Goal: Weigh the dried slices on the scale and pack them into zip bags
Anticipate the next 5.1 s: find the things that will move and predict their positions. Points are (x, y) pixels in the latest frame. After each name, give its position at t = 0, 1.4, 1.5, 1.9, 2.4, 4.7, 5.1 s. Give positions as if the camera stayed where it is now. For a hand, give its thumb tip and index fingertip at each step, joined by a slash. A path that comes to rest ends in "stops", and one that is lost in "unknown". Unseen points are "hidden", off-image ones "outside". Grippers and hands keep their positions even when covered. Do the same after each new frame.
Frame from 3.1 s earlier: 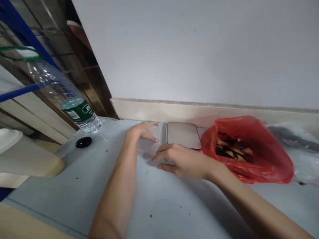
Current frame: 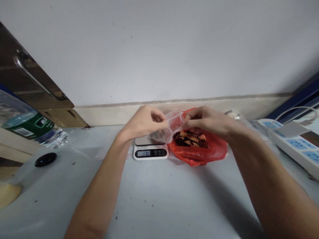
clear zip bag: (165, 129) (200, 106) (200, 101) (144, 111) (103, 143) (103, 146) (103, 146)
clear zip bag: hidden hidden hidden (227, 121) (227, 121) (220, 114) (173, 117)
left hand: (165, 127)/(166, 131) (183, 92)/(183, 92) (180, 89)/(181, 89) (127, 105)/(126, 109) unknown
right hand: (180, 127)/(188, 129) (204, 129)/(199, 119) (200, 130)/(194, 120) (163, 107)/(166, 110) (105, 162)/(102, 163) (223, 117)/(215, 114) (193, 110)/(187, 118)

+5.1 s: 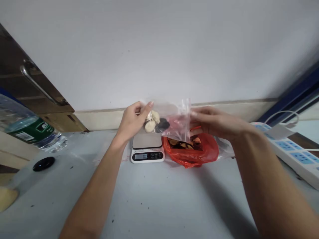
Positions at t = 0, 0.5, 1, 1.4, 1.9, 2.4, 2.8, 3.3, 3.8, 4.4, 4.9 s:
clear zip bag: (167, 121) (156, 134) (156, 135) (154, 134) (154, 138) (160, 137) (173, 109) (182, 120) (179, 106) (100, 145) (106, 148)
left hand: (157, 101)/(146, 116) (154, 120)/(147, 119) (166, 135)/(162, 143) (157, 131)/(156, 135) (160, 140)/(160, 146) (160, 128)/(160, 134) (153, 108)/(149, 98) (175, 108)/(171, 106) (160, 96)/(154, 90) (102, 133)/(97, 138) (117, 144)/(120, 140)
right hand: (183, 115)/(180, 122) (165, 138)/(181, 138) (158, 137)/(172, 140) (161, 136)/(173, 138) (157, 140)/(169, 142) (169, 135)/(165, 136) (175, 124)/(176, 95) (203, 128)/(202, 125) (191, 122)/(190, 124) (117, 137)/(115, 141) (113, 162)/(111, 164)

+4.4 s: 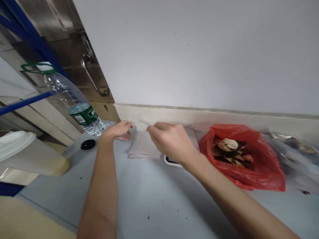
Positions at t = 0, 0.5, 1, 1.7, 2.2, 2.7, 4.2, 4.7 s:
clear zip bag: (145, 138) (144, 142) (151, 141) stops
clear zip bag: hidden hidden (299, 155) (299, 155) (300, 146) (303, 132) (212, 144) (212, 143)
red plastic bag of dried slices: (240, 157) (240, 157) (240, 157) (240, 149) (242, 155) stops
left hand: (138, 125)/(133, 129) (149, 138)/(152, 135) (158, 142)/(159, 130) (217, 134)/(213, 140) (243, 154)/(238, 155) (255, 119)/(241, 111) (220, 143)/(212, 153) (216, 143)/(213, 153)
right hand: (157, 133)/(152, 136) (146, 156)/(142, 157) unknown

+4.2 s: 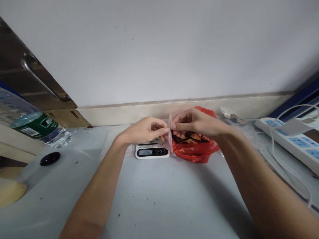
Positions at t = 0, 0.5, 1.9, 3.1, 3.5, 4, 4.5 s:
clear zip bag: (163, 133) (165, 133) (164, 126) (187, 115) (197, 106) (189, 100) (171, 115)
left hand: (172, 131)/(167, 141) (171, 132)/(169, 141) (161, 125)/(160, 131) (185, 102)/(177, 102) (190, 94)/(191, 94) (169, 91)/(171, 83) (148, 95)/(147, 109)
right hand: (165, 133)/(174, 134) (168, 131)/(173, 130) (183, 120)/(185, 117) (215, 124)/(211, 115) (205, 126)/(207, 129) (195, 119)/(195, 121) (186, 104)/(192, 108)

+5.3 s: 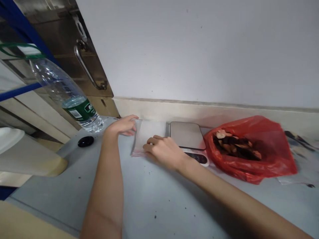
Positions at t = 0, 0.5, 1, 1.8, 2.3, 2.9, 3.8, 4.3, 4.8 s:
clear zip bag: (150, 136) (154, 137) (164, 139) stops
clear zip bag: hidden hidden (310, 153) (310, 153) (310, 150) outside (236, 116) (233, 133) (232, 132)
left hand: (138, 125)/(140, 120) (141, 126)/(143, 119) (157, 132)/(157, 127) (257, 147)/(254, 143) (264, 154)/(261, 153) (266, 134)/(267, 123) (208, 103)/(197, 90) (233, 136)/(227, 139) (213, 128)/(215, 133)
right hand: (148, 151)/(148, 153) (148, 156)/(148, 155) (157, 162)/(148, 156) (293, 132)/(282, 127) (300, 144)/(290, 135) outside (253, 126)/(255, 135) (231, 133)/(239, 137) (227, 133)/(244, 136)

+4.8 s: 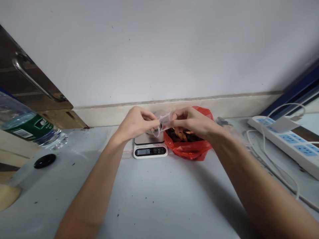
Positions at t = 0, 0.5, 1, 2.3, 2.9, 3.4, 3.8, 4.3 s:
clear zip bag: (159, 126) (170, 114) (184, 107) (196, 87) (184, 95) (159, 111) (109, 139) (117, 143)
left hand: (155, 125)/(157, 129) (160, 104)/(164, 102) (163, 99)/(159, 97) (187, 116)/(179, 112) (171, 95)/(163, 92) (146, 98)/(141, 104) (107, 119)/(101, 129) (115, 142)/(123, 133)
right hand: (164, 126)/(177, 127) (170, 127)/(160, 106) (201, 122)/(189, 119) (198, 112)/(201, 103) (196, 104)/(205, 102) (176, 114)/(185, 113) (120, 132)/(114, 137) (119, 154)/(117, 158)

